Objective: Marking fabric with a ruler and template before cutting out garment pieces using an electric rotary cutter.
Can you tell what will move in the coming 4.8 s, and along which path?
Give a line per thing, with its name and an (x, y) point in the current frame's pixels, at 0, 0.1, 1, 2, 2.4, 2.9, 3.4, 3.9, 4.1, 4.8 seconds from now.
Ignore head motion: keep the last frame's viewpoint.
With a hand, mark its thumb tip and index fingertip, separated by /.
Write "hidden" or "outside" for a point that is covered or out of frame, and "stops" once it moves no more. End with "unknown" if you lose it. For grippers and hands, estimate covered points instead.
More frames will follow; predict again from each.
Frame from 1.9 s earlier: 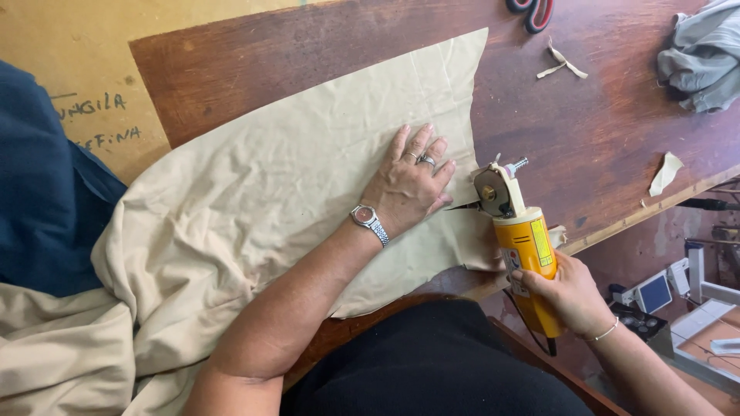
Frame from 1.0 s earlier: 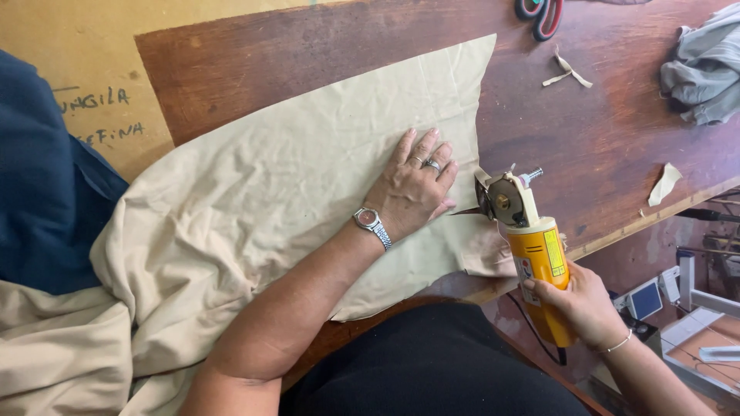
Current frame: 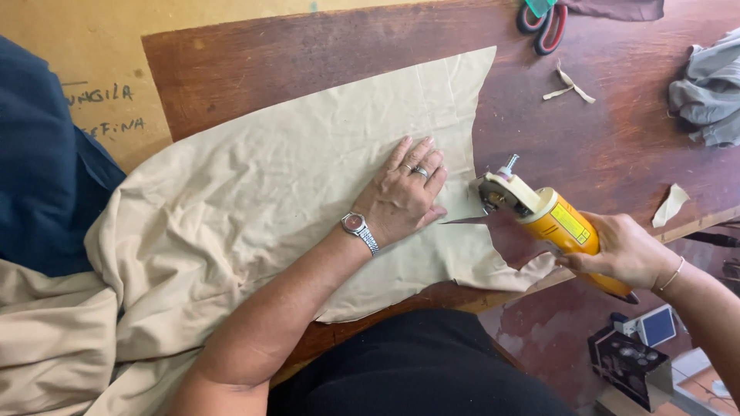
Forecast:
yellow electric rotary cutter: (553, 224) (553, 224) (529, 233) (526, 227) (523, 214) (519, 192) (515, 178) (511, 164) (512, 158) (505, 135)
right hand: (562, 260)/(560, 235) (561, 264)/(560, 245) (520, 263)/(530, 252) (517, 255)/(527, 249) (515, 242)/(523, 235) (510, 222)/(519, 217) (508, 208)/(516, 206) (496, 197)/(511, 195) (497, 192)/(512, 190) (490, 165)/(508, 169)

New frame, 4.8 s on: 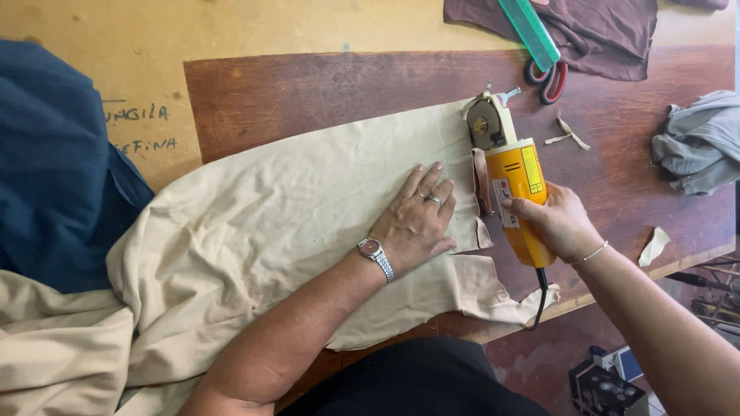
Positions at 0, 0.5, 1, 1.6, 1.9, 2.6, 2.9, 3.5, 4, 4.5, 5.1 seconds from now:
yellow electric rotary cutter: (513, 177) (535, 120) (628, 255) (594, 279) (580, 238) (562, 196) (553, 191) (557, 185) (551, 188) (538, 193) (524, 201)
beige triangular fabric scrap with thin tail: (481, 173) (481, 173) (488, 102) (535, 115) stops
left hand: (452, 244)/(451, 199) (456, 247)/(453, 200) (500, 195)/(502, 142) (471, 282)/(463, 282) (486, 257)/(506, 243) (483, 259)/(482, 273) (485, 259)/(483, 273) (480, 258)/(481, 263) (486, 256)/(482, 269) (486, 260)/(482, 274) (522, 315)/(498, 324)
right hand: (499, 203)/(514, 208) (532, 148)/(524, 132) (633, 287)/(594, 259) (601, 312)/(586, 299) (592, 271)/(607, 261) (593, 225)/(581, 202) (586, 218)/(572, 192) (590, 212)/(570, 185) (581, 216)/(565, 190) (567, 220)/(545, 190) (556, 228)/(538, 200)

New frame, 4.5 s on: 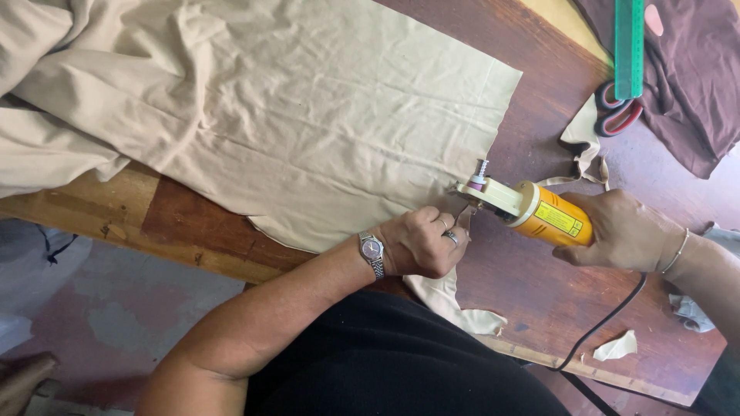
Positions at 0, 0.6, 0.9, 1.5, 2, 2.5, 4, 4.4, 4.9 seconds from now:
yellow electric rotary cutter: (542, 214) (525, 211) (522, 259) (473, 282) (463, 283) (462, 274) (486, 213) (491, 200) (498, 179)
left hand: (457, 228)/(444, 245) (461, 287)/(431, 288) (409, 178)/(399, 194) (412, 196)/(423, 161) (407, 202)/(436, 127) (404, 204)/(437, 127) (403, 199)/(437, 122) stops
right hand: (556, 253)/(550, 216) (541, 252)/(539, 220) (518, 298)/(530, 286) (453, 308)/(458, 305) (434, 298)/(446, 306) (430, 290)/(443, 300) (456, 226)/(469, 234) (456, 213)/(471, 221) (466, 192)/(481, 202)

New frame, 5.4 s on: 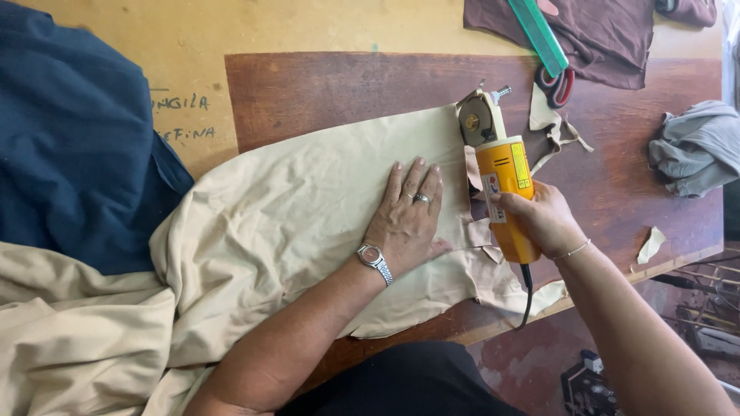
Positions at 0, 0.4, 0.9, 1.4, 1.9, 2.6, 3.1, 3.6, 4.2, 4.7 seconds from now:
yellow electric rotary cutter: (503, 171) (554, 104) (623, 219) (601, 205) (660, 250) stops
long beige fabric strip: (472, 165) (472, 165) (553, 161) (561, 178) (643, 260) (672, 328) (722, 311) outside outside outside
left hand: (447, 247)/(438, 181) (450, 251)/(442, 182) (503, 200)/(496, 206) (512, 191)/(510, 195) (563, 220)/(563, 219) (510, 257)/(511, 257) (415, 248)/(417, 225) (413, 266)/(412, 277) (488, 271)/(480, 258) (564, 327)/(573, 290)
right hand: (486, 199)/(498, 200) (546, 136)/(515, 127) (612, 249)/(624, 236) (587, 229)/(620, 189) (592, 264)/(609, 248) (647, 248)/(653, 247) outside outside outside (561, 326)/(577, 311)

